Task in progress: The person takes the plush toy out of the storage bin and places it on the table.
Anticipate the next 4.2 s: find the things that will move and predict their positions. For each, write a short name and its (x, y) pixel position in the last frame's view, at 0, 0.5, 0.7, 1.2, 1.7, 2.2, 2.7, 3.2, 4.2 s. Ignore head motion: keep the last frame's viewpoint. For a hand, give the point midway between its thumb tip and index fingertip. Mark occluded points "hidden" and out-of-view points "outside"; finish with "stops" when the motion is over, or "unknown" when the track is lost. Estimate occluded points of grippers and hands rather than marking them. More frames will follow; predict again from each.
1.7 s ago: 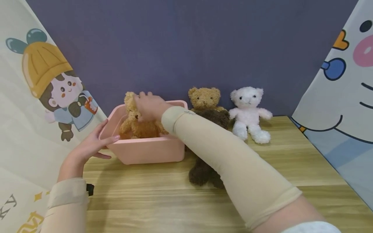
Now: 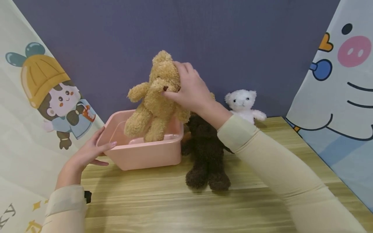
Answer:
light golden teddy bear: (157, 102) (175, 95) (184, 95) (216, 112) (260, 125) (267, 138) (262, 144) (259, 147) (256, 145)
right hand: (168, 76) (193, 72) (207, 70) (240, 89) (277, 102) (277, 117) (271, 127) (267, 133) (259, 127)

